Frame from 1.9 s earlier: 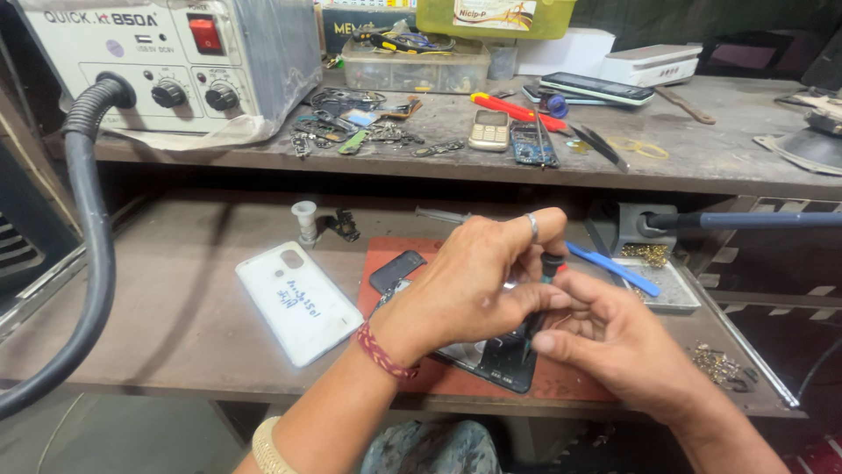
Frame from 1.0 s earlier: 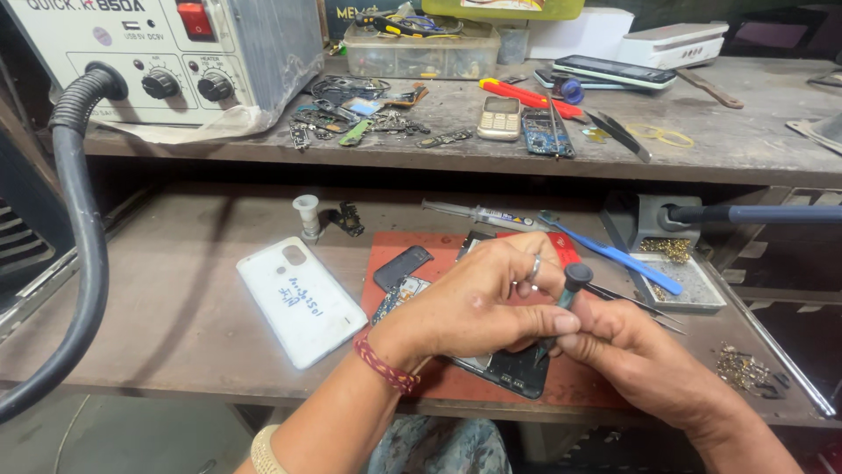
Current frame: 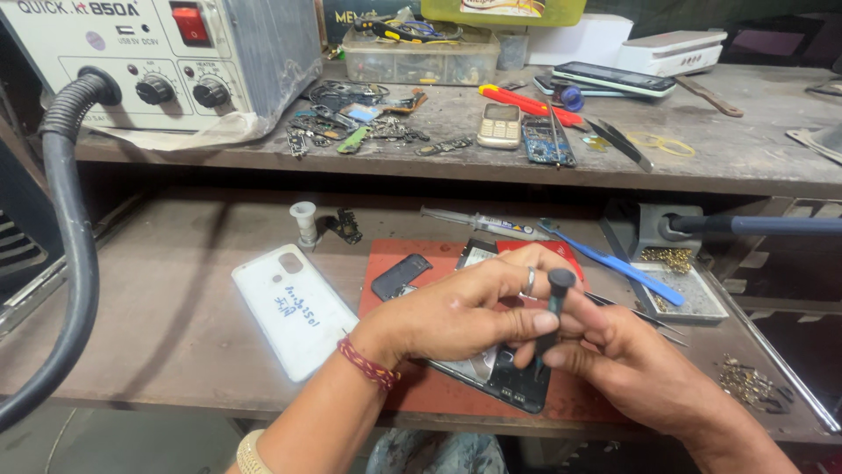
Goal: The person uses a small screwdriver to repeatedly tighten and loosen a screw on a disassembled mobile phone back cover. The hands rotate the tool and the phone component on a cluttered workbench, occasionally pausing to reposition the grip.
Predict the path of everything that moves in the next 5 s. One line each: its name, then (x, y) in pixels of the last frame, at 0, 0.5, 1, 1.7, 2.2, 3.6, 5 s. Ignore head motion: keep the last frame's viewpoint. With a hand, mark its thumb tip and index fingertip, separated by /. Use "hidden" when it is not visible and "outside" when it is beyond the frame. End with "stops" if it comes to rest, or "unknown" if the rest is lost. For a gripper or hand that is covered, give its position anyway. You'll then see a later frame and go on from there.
left hand: (556, 324)/(571, 326) (568, 363)/(532, 318) (587, 349)/(568, 287) (576, 340)/(528, 316) (560, 312)/(583, 304) (552, 313)/(569, 310) (575, 363)/(506, 301)
right hand: (542, 355)/(514, 324) (553, 354)/(579, 372) (548, 346)/(545, 352) (538, 366)/(557, 353) (538, 354)/(525, 343) (550, 341)/(525, 313) (550, 354)/(551, 354)

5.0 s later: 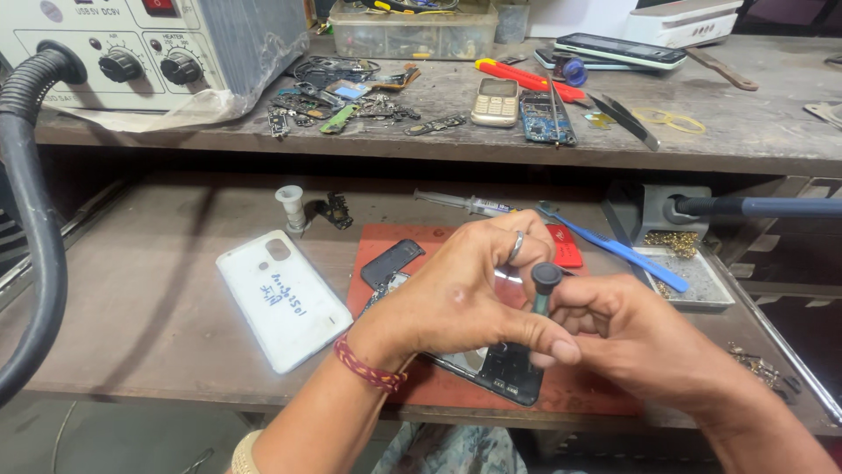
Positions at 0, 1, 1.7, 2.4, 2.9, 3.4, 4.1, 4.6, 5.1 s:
small black and green screwdriver: (539, 316) (538, 305) (538, 314) (536, 310) (551, 317) (576, 313) (554, 308) (534, 310) (541, 321)
left hand: (569, 359)/(496, 293) (583, 342)/(506, 298) (551, 346)/(552, 321) (592, 354)/(519, 308) (551, 311)/(574, 305) (585, 344)/(572, 297) (577, 326)/(551, 298) (544, 337)/(555, 278) (552, 296)/(566, 234)
right hand: (545, 346)/(546, 346) (544, 353)/(537, 330) (539, 334)/(551, 356) (538, 339)/(540, 352) (548, 345)/(531, 345) (595, 314)/(571, 289) (580, 278)/(561, 254) (547, 298)/(528, 286) (570, 283)/(547, 268)

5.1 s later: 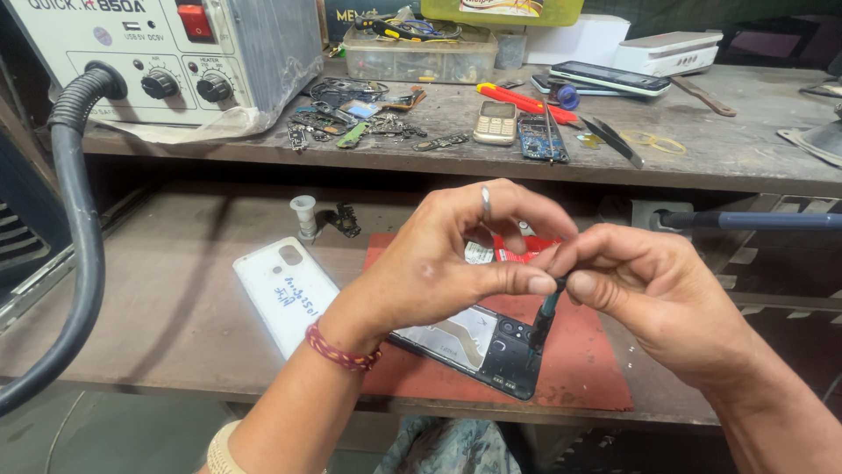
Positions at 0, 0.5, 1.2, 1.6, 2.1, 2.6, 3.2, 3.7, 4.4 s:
left hand: (555, 290)/(568, 236) (567, 293)/(572, 260) (546, 289)/(562, 255) (558, 299)/(567, 259) (566, 302)/(577, 259) (573, 306)/(587, 265) (551, 295)/(571, 253) (555, 286)/(568, 260) (570, 300)/(561, 256)
right hand: (570, 283)/(550, 270) (580, 273)/(581, 235) (543, 328)/(513, 316) (529, 334)/(519, 267) (551, 335)/(527, 254) (553, 328)/(521, 267) (546, 321)/(523, 248) (554, 323)/(529, 293) (548, 329)/(528, 290)

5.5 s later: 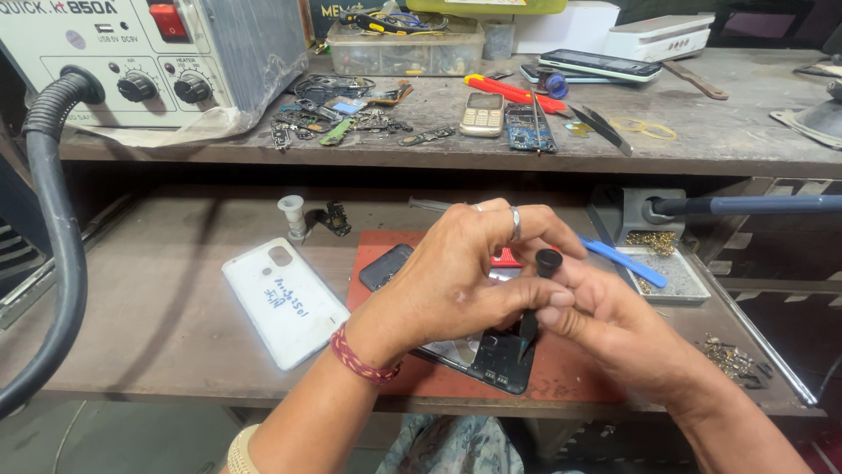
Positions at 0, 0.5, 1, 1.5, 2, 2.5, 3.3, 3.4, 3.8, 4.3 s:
left hand: (557, 297)/(566, 249) (556, 313)/(551, 266) (542, 309)/(561, 278) (563, 332)/(548, 278) (522, 307)/(570, 276) (548, 307)/(530, 268) (546, 309)/(555, 310) (538, 321)/(565, 319) (559, 334)/(506, 301) (561, 320)/(562, 293)
right hand: (539, 310)/(512, 287) (519, 340)/(510, 265) (538, 322)/(506, 307) (524, 322)/(507, 247) (532, 320)/(504, 270) (547, 328)/(535, 263) (536, 332)/(522, 233) (538, 335)/(526, 230) (551, 332)/(543, 227) (527, 331)/(537, 225)

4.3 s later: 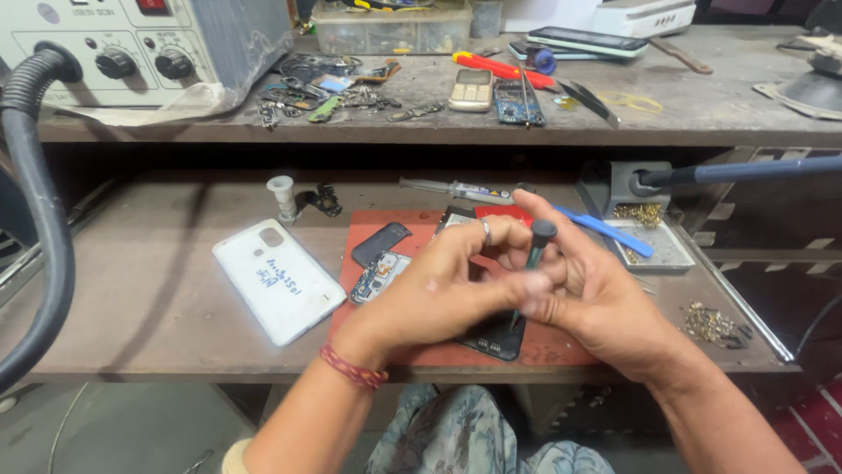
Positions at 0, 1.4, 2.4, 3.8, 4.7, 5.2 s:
small black and green screwdriver: (529, 273) (514, 287) (525, 272) (536, 245) (531, 262) (533, 276)
left hand: (546, 286)/(547, 262) (529, 309)/(476, 284) (525, 273)/(549, 274) (494, 320)/(499, 290) (501, 303)/(504, 277) (497, 305)/(501, 276)
right hand: (514, 303)/(523, 199) (521, 290)/(514, 205) (513, 307)/(514, 194) (536, 285)/(523, 250) (530, 284)/(520, 266) (534, 294)/(513, 274)

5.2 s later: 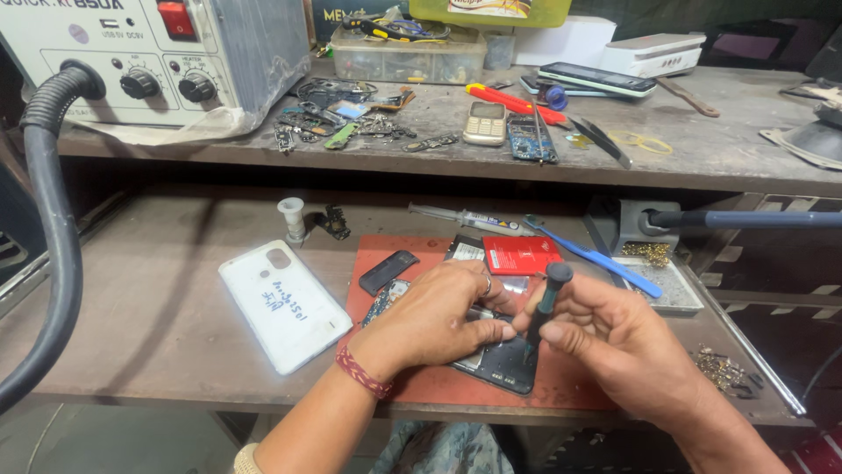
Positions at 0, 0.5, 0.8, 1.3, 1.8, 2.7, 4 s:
small black and green screwdriver: (543, 312) (549, 311) (542, 325) (545, 324) (522, 304) (535, 316) (535, 311)
left hand: (506, 340)/(511, 310) (512, 265)/(543, 262) (544, 300)/(585, 309) (557, 332)/(563, 337) (549, 323)/(507, 287) (544, 309)/(565, 308) (548, 313)/(539, 304)
right hand: (544, 330)/(524, 308) (549, 328)/(527, 321) (542, 332)/(520, 326) (563, 316)/(531, 344) (553, 335)/(533, 304) (539, 328)/(512, 296) (538, 332)/(515, 325)

